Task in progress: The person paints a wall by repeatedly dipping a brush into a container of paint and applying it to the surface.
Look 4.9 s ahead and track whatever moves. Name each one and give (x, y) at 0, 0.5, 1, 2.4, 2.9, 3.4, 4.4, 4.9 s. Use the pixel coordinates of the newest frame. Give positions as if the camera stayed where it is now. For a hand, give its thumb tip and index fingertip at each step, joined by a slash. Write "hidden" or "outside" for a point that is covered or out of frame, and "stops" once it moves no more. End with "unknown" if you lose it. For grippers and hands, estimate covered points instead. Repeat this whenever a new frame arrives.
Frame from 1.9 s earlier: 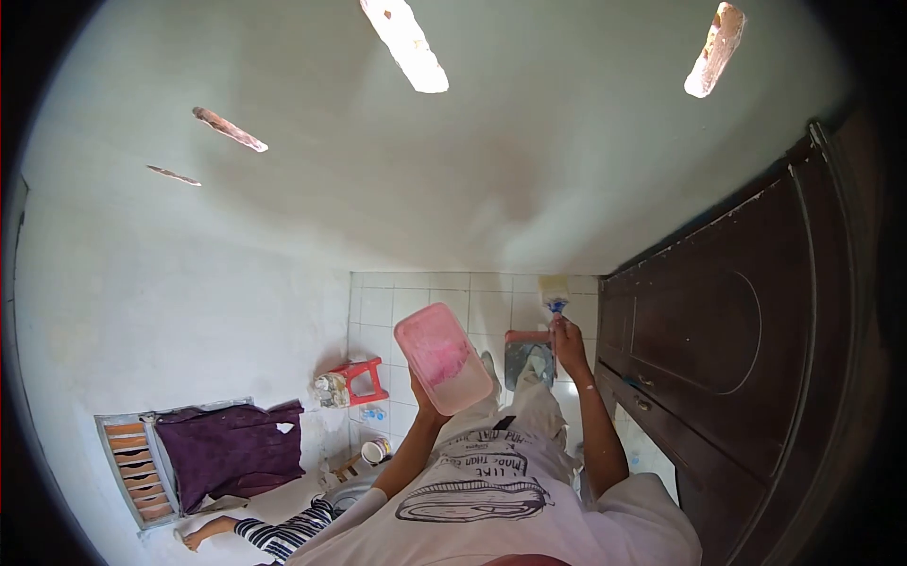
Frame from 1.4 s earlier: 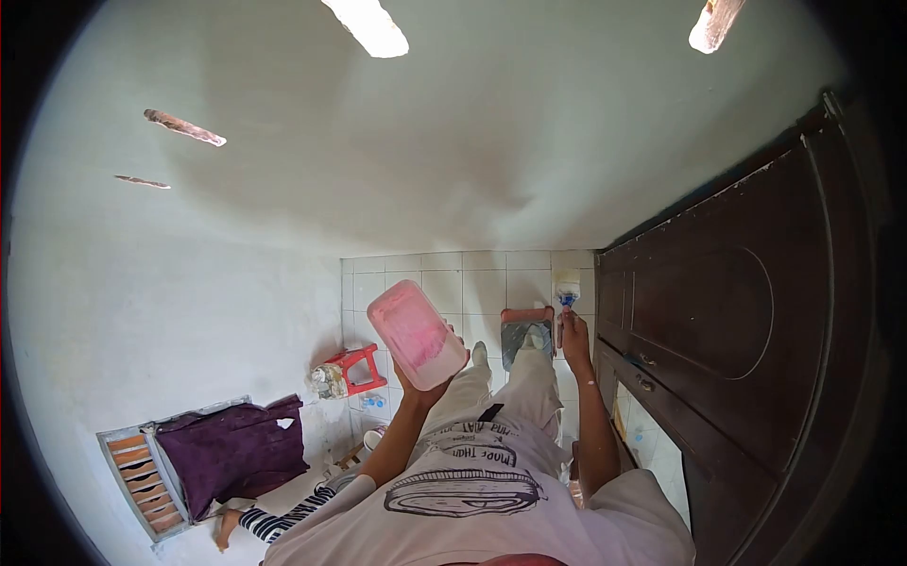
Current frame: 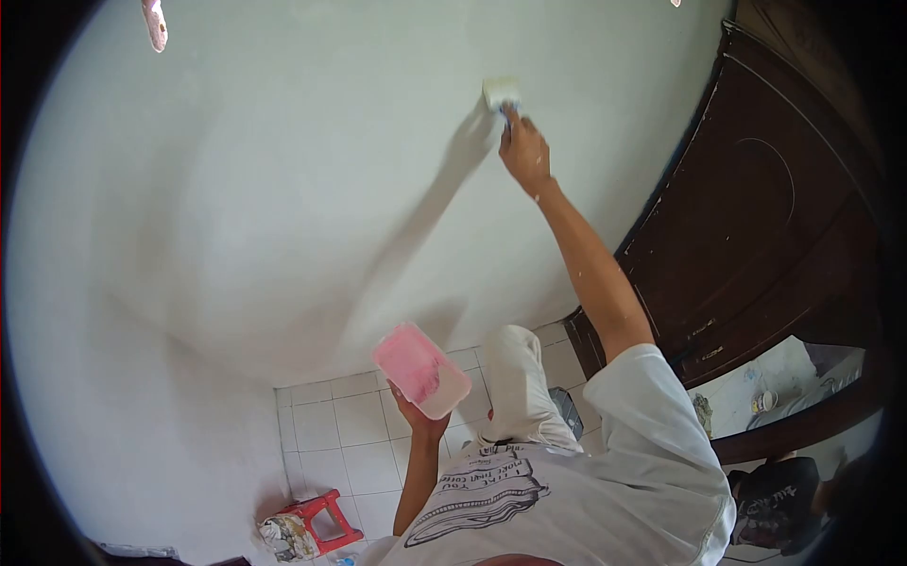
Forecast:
pink plastic paint container: (422, 371) (418, 365) (428, 328) (394, 320) (343, 346) (335, 345) (363, 335) (425, 336)
blue-handled paintbrush: (506, 106) (505, 14) (513, 184) (446, 234) (378, 342) (338, 358) (396, 303) (531, 119)
left hand: (390, 374)/(414, 353) (388, 370)/(413, 351) (396, 330)/(424, 314) (366, 329)/(388, 307) (336, 351)/(354, 332) (300, 356)/(329, 338) (329, 339)/(348, 323) (393, 338)/(413, 322)
right hand: (509, 130)/(507, 104) (516, 33)/(510, 14) (523, 199)/(526, 170) (467, 244)/(454, 227) (402, 346)/(383, 328) (352, 359)/(347, 351) (407, 319)/(400, 302) (540, 138)/(540, 119)

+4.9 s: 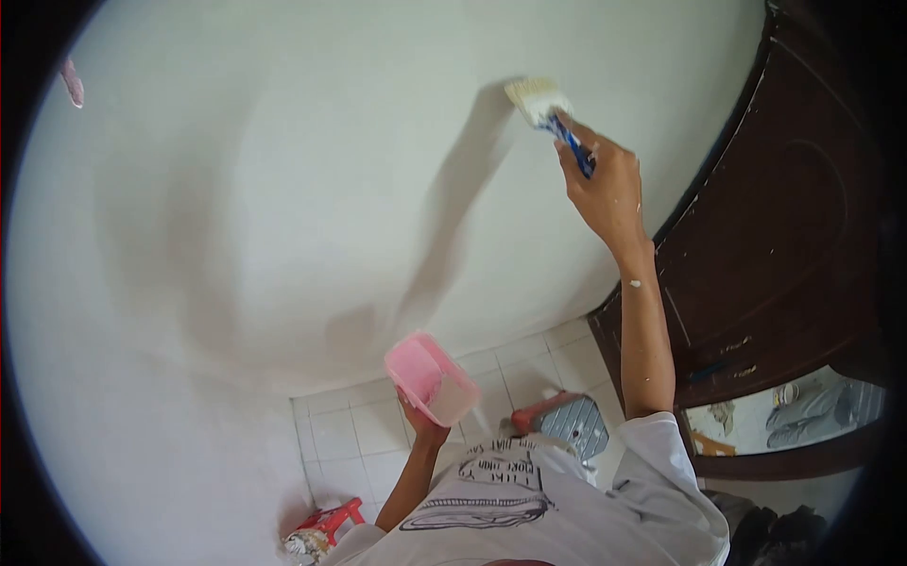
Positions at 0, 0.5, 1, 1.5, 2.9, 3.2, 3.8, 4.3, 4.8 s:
pink plastic paint container: (431, 379) (468, 374) (466, 367) (465, 369) (460, 387) (463, 388) (435, 403) (405, 435) (416, 411)
blue-handled paintbrush: (553, 120) (504, 215) (512, 45) (517, 50) (579, 106) outside (516, 23) (515, 209) (518, 144)
left hand: (395, 385)/(417, 362) (431, 383)/(452, 358) (430, 378)/(449, 353) (428, 380)/(449, 353) (423, 403)/(439, 377) (427, 399)/(447, 376) (396, 408)/(422, 387) (366, 443)/(386, 420) (381, 420)/(400, 396)
right hand: (567, 150)/(565, 120) (518, 224)/(515, 204) (538, 79)/(529, 48) (549, 67)/(539, 61) (586, 135)/(584, 105) outside (543, 32)/(534, 21) (528, 217)/(526, 203) (520, 172)/(518, 141)

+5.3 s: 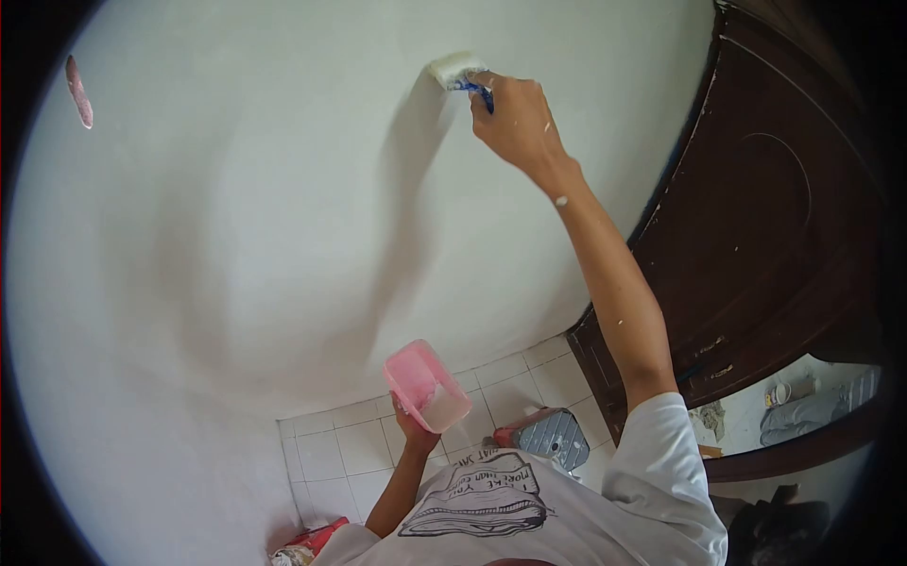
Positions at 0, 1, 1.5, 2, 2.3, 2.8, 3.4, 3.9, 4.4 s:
pink plastic paint container: (428, 386) (435, 364) (402, 396) (356, 429) (335, 419) (333, 394) (320, 397) (315, 397) (303, 404)
blue-handled paintbrush: (466, 79) outside (446, 215) (407, 121) (421, 324) (410, 387) (324, 404) (313, 416) (300, 423)
left hand: (393, 391)/(416, 373) (398, 375)/(427, 354) (367, 399)/(400, 381) (322, 434)/(348, 417) (300, 426)/(323, 403) (334, 395)/(353, 376) (291, 415)/(312, 389) (284, 408)/(308, 392) (271, 412)/(295, 395)
right hand: (488, 105)/(479, 94) outside (452, 226)/(452, 219) (413, 146)/(414, 125) (429, 331)/(431, 322) (423, 403)/(414, 376) (342, 409)/(332, 399) (323, 423)/(323, 414) (311, 432)/(307, 420)

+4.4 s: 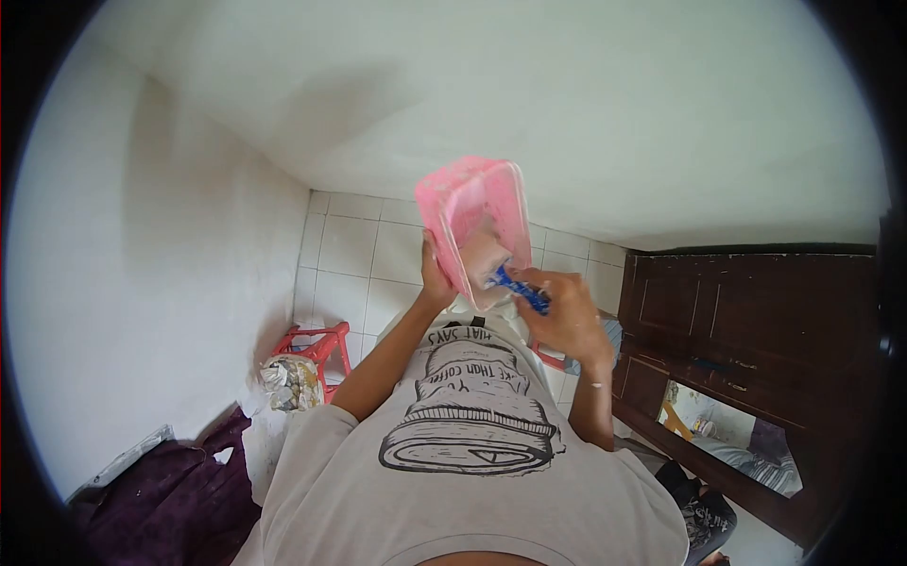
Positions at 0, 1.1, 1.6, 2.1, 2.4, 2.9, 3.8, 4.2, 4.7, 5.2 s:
pink plastic paint container: (475, 231) (550, 217) (477, 292) (509, 274) (501, 264) (480, 276) (500, 241) (511, 237) (495, 260) (498, 264)
blue-handled paintbrush: (500, 275) (676, 253) (689, 245) (870, 181) hidden hidden hidden (713, 196) hidden (784, 151)
left hand: (418, 229)/(454, 209) (517, 221)/(529, 193) (442, 308)/(475, 276) (464, 279)/(494, 251) (464, 267)/(489, 240) (435, 273)/(468, 251) (457, 236)/(487, 221) (468, 232)/(499, 212) (451, 256)/(486, 238) (453, 257)/(490, 239)
right hand: (520, 297)/(515, 275) (682, 275)/(674, 251) (699, 269)/(676, 255) unknown

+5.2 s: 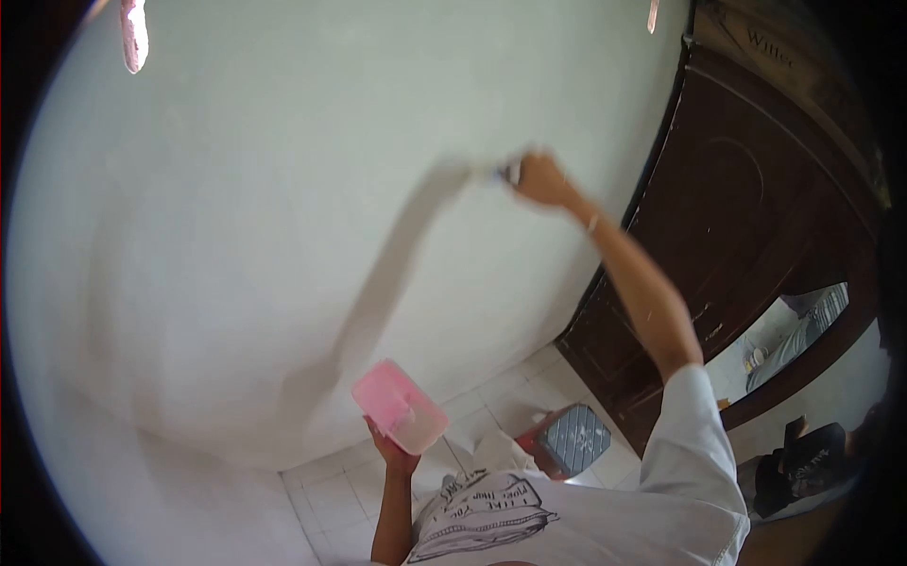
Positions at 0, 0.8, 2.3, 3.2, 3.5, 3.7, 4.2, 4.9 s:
pink plastic paint container: (400, 406) (424, 420) (569, 437) (565, 443) (556, 447) (543, 447) (517, 451) (420, 411)
blue-handled paintbrush: (497, 174) (513, 330) (624, 438) (606, 457) (599, 460) (604, 453) (593, 424) (516, 273)
left hand: (364, 416)/(386, 393) (421, 422)/(436, 382) (541, 455)/(559, 424) (536, 468)/(555, 430) (523, 474)/(540, 436) (514, 474)/(527, 436) (492, 475)/(498, 445) (392, 433)/(400, 405)
right hand: (505, 175)/(504, 172) (522, 343)/(511, 325) (648, 437)/(634, 431) (631, 454)/(615, 451) (624, 458)/(607, 454) (628, 450)/(611, 445) (611, 427)/(593, 419) (532, 290)/(514, 266)

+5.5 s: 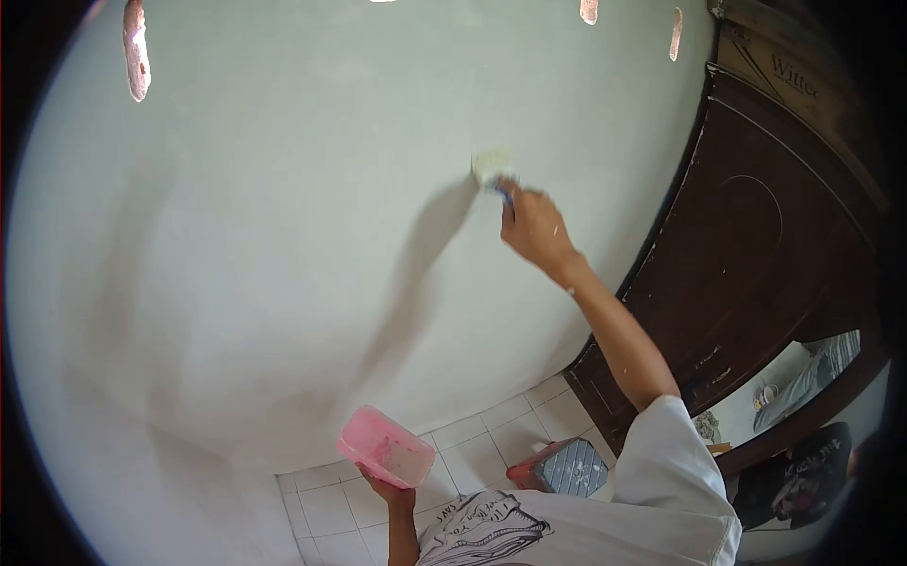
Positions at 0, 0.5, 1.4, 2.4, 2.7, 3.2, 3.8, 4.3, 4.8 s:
pink plastic paint container: (385, 447) (376, 452) (401, 438) (471, 468) (473, 470) (476, 472) (468, 466) (431, 466) (415, 455)
blue-handled paintbrush: (500, 181) (517, 61) outside (505, 216) (504, 259) (481, 250) (562, 16) (496, 324) (503, 44)
left hand: (355, 463)/(366, 437) (345, 465)/(361, 440) (370, 450)/(386, 431) (443, 486)/(449, 460) unknown
right hand: (513, 206)/(504, 183) (537, 67)/(532, 47) (553, 15)/(550, 3) (511, 245)/(506, 211) (510, 265)/(511, 252) (481, 287)/(479, 248) (569, 35)/(553, 19) (512, 330)/(504, 313) (508, 61)/(500, 37)

